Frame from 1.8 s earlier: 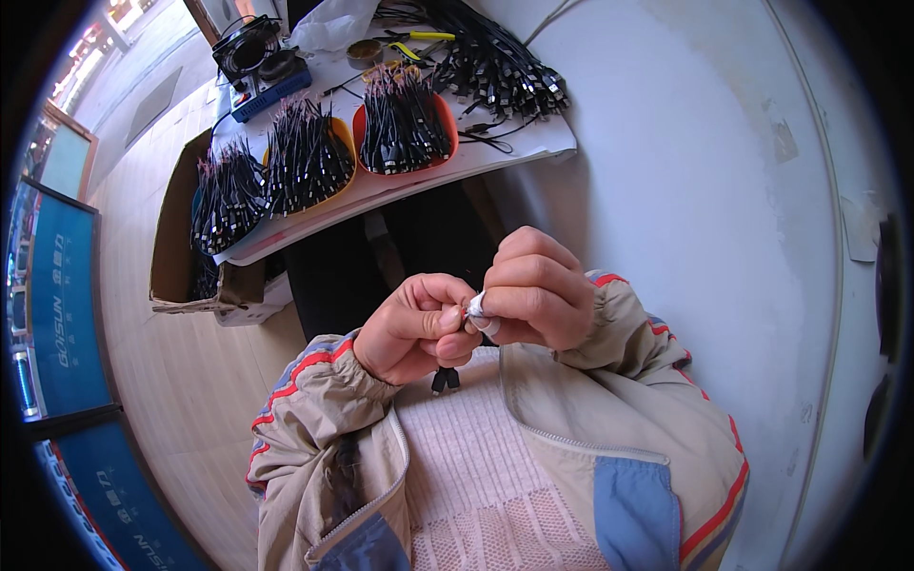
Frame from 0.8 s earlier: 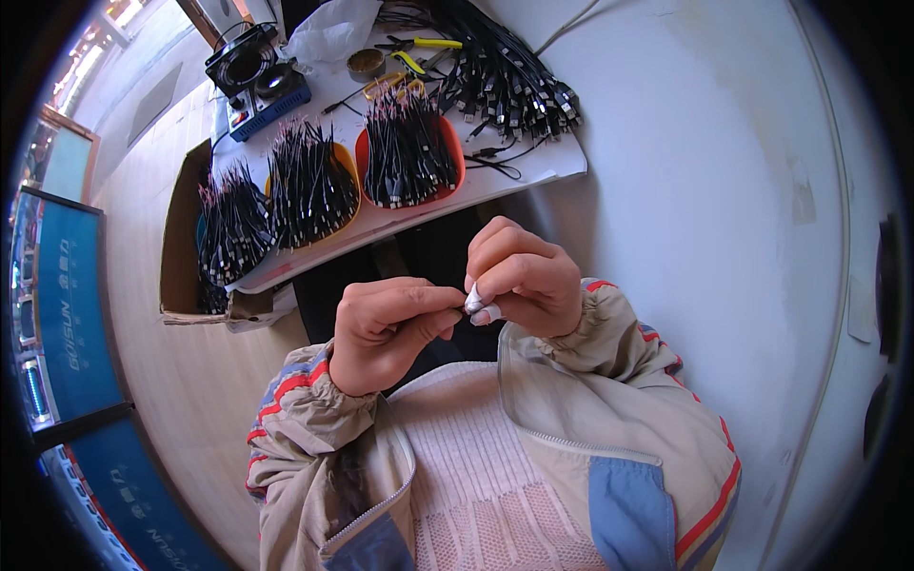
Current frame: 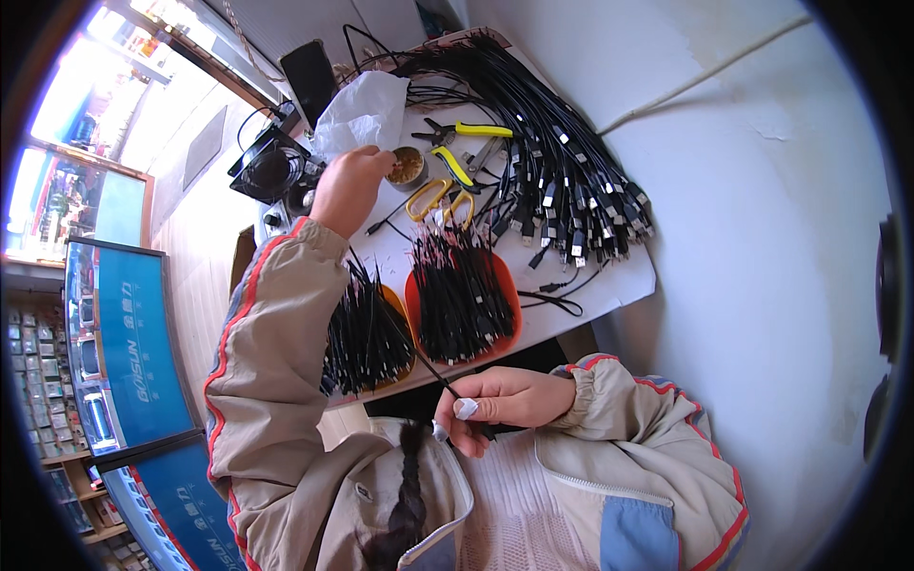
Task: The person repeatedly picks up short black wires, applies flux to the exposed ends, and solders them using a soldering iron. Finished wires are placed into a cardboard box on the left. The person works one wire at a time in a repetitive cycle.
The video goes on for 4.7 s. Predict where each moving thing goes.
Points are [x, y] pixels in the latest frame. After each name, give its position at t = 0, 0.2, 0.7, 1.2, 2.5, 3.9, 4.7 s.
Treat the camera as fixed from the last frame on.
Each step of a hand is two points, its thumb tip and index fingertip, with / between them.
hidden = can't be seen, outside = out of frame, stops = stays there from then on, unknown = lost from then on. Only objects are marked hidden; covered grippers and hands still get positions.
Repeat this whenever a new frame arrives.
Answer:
black multi-head USB cable: [400, 331] [392, 297] [383, 282] [387, 277] [304, 314] [212, 333] hidden
left hand: [379, 172]/[387, 166] [394, 171]/[398, 165] [395, 168]/[396, 170] [395, 167]/[398, 167] [300, 200]/[300, 195] [181, 285]/[184, 281] [290, 324]/[281, 331]
right hand: [458, 409]/[443, 434] [453, 394]/[442, 419] [450, 387]/[440, 412] [447, 388]/[438, 410] [381, 415]/[367, 413] [418, 449]/[410, 445] [408, 454]/[406, 453]

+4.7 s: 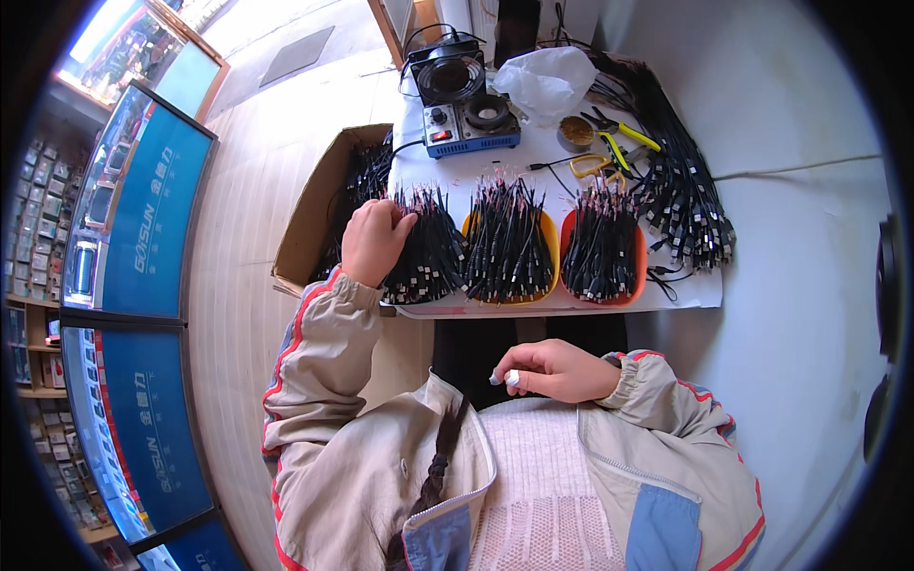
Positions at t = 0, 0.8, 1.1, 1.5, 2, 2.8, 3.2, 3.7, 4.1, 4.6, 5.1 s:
short black wire: hidden [444, 303] [446, 299] [461, 292] [455, 289] [550, 353] [564, 359] [569, 367] [574, 372] [571, 357] [573, 353]
short black wire: hidden hidden hidden hidden [484, 233] [567, 336] [579, 338] [583, 345] [578, 362] [574, 350] [576, 347]
left hand: [410, 218]/[393, 222] [435, 269]/[446, 268] [441, 272]/[452, 273] [457, 268]/[466, 266] [446, 253]/[456, 246] [553, 326]/[566, 327] [572, 340]/[581, 330] [574, 349]/[583, 337] [563, 360]/[572, 356] [563, 358]/[569, 348] [567, 351]/[574, 339]
right hand: [513, 379]/[502, 380] [527, 225]/[533, 221] [502, 226]/[518, 222] [491, 212]/[508, 208] [494, 200]/[497, 185] [591, 334]/[583, 306] [598, 336]/[594, 316] [603, 340]/[598, 322] [601, 354]/[592, 340] [598, 335]/[586, 328] [594, 335]/[585, 322]

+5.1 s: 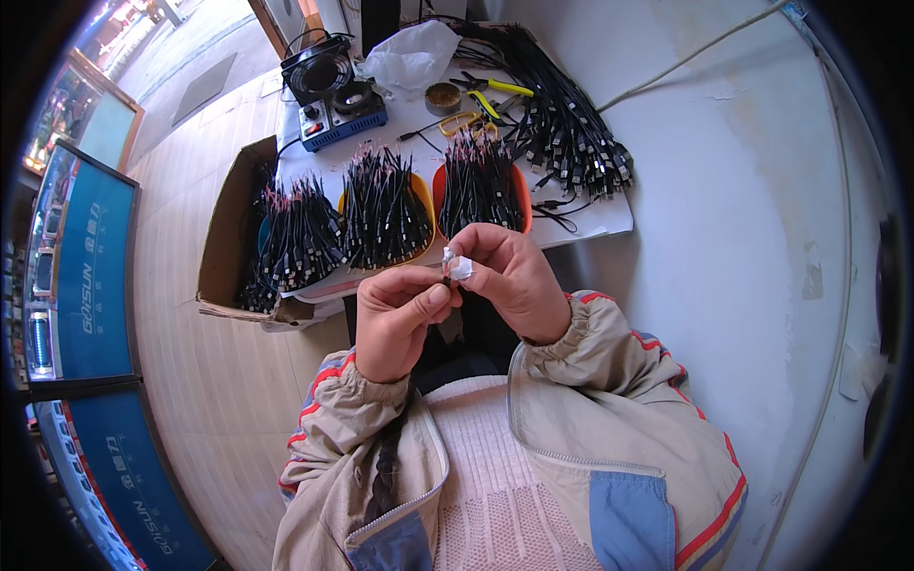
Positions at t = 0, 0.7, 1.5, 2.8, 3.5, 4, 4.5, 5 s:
short black wire: [446, 290] [442, 274] [459, 270] [480, 284] [486, 295] [486, 252] [455, 344] [470, 403]
short black wire: hidden hidden [462, 271] [483, 272] hidden hidden hidden hidden
long black USB cable: hidden hidden hidden hidden [570, 103] [496, 340] [513, 342] [484, 354]
left hand: [441, 290]/[446, 277] [435, 262]/[442, 253] [454, 245]/[463, 229] [476, 274]/[489, 264] [492, 272]/[502, 276] [482, 201]/[496, 202] [453, 330]/[470, 325] [465, 384]/[482, 389]
right hand: [458, 264]/[450, 255] [513, 188]/[520, 186] [466, 272]/[472, 264] [495, 254]/[481, 247] [578, 129]/[583, 128] [509, 343]/[516, 331] [526, 329]/[519, 311] [522, 307]/[508, 282]

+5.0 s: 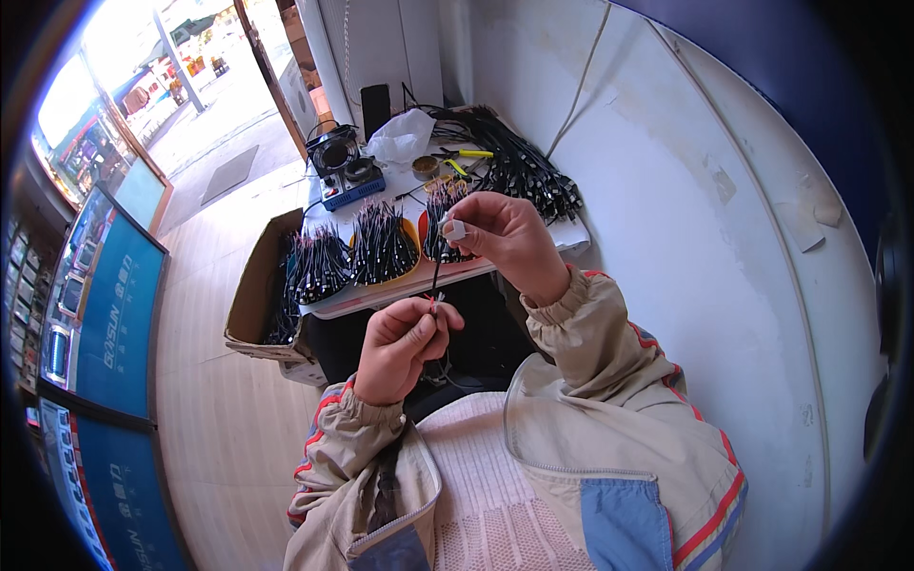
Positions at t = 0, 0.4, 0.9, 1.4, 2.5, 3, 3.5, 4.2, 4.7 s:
short black wire: [433, 328] [420, 292] [422, 294] [407, 294] [413, 322] [463, 362] [456, 350] [457, 325] [455, 289]
long black USB cable: [436, 278] [431, 350] [436, 351] [419, 359] [413, 365] [465, 375] [455, 374] [457, 352] [450, 323]
left hand: [427, 310]/[440, 316] [417, 283]/[428, 269] [418, 284]/[432, 275] [400, 286]/[414, 277] [408, 317]/[421, 308] [461, 372]/[474, 360] [450, 349]/[462, 342] [448, 320]/[462, 320] [446, 288]/[460, 287]
right hand: [450, 232]/[444, 228] [437, 272]/[434, 260] [442, 267]/[433, 260] [419, 275]/[411, 266] [429, 296]/[415, 291] [475, 347]/[465, 348] [466, 329]/[452, 330] [465, 306]/[453, 305] [464, 273]/[457, 275]

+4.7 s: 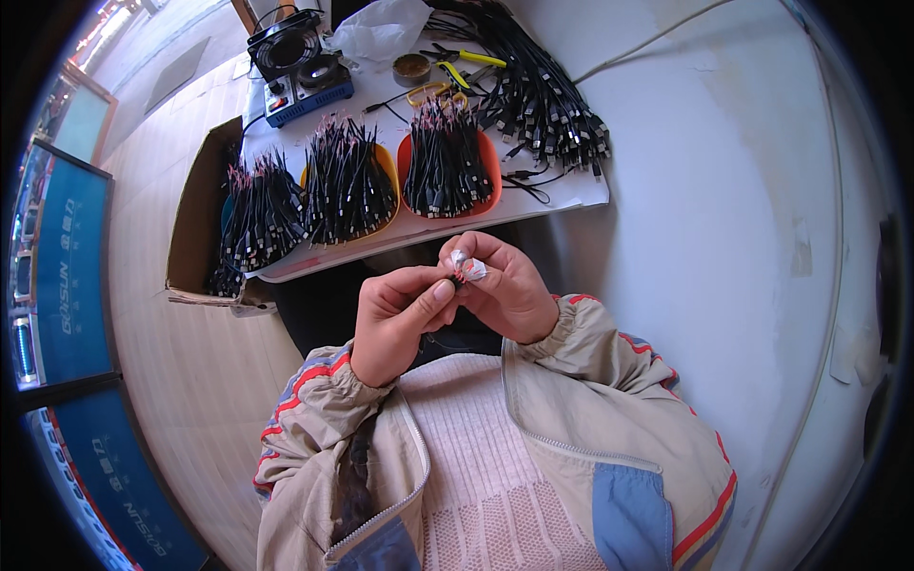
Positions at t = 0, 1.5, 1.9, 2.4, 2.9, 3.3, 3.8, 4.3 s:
short black wire: [454, 285] [403, 247] [404, 257] [410, 254] [416, 261] [414, 261] [410, 277] [375, 276]
long black USB cable: [446, 335] [400, 306] [401, 316] [416, 304] [423, 306] [420, 301] [414, 304] [375, 314]
left hand: [443, 284]/[460, 280] [391, 249]/[408, 255] [395, 255]/[413, 268] [403, 263]/[406, 244] [408, 271]/[411, 251] [409, 272]/[414, 264] [404, 288]/[410, 277] [369, 273]/[383, 268]
right hand: [470, 265]/[458, 262] [436, 248]/[420, 216] [437, 257]/[425, 228] [436, 243]/[432, 241] [434, 259]/[435, 260] [444, 262]/[437, 236] [436, 266]/[427, 245] [456, 235]/[444, 207]

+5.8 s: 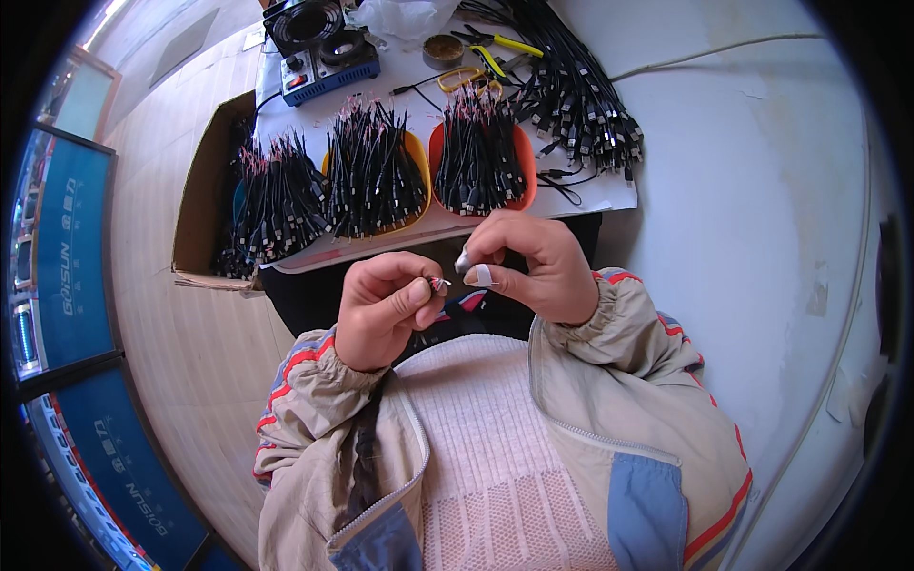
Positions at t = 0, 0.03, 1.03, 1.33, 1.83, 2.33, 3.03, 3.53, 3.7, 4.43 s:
short black wire: [431, 288] [432, 288] [463, 275] hidden hidden hidden hidden hidden hidden hidden
long black USB cable: [428, 328] [429, 328] [455, 310] [427, 165] [415, 160] [413, 139] [418, 131] [349, 158] [320, 166] [326, 162]
left hand: [428, 285]/[440, 281] [426, 284]/[439, 281] [460, 275]/[471, 268] [410, 0]/[421, 7] [426, 48]/[428, 47] [424, 54]/[428, 55] [435, 47]/[429, 47] [332, 37]/[333, 31] [309, 50]/[309, 46] [325, 57]/[328, 53]
right hand: [473, 283]/[471, 269] [475, 281]/[476, 262] [476, 277]/[478, 262] [474, 262]/[389, 238] [464, 224]/[439, 254] [462, 225]/[441, 243] [468, 230]/[447, 245] [430, 221]/[406, 247] [405, 225]/[385, 250] [396, 230]/[376, 255]

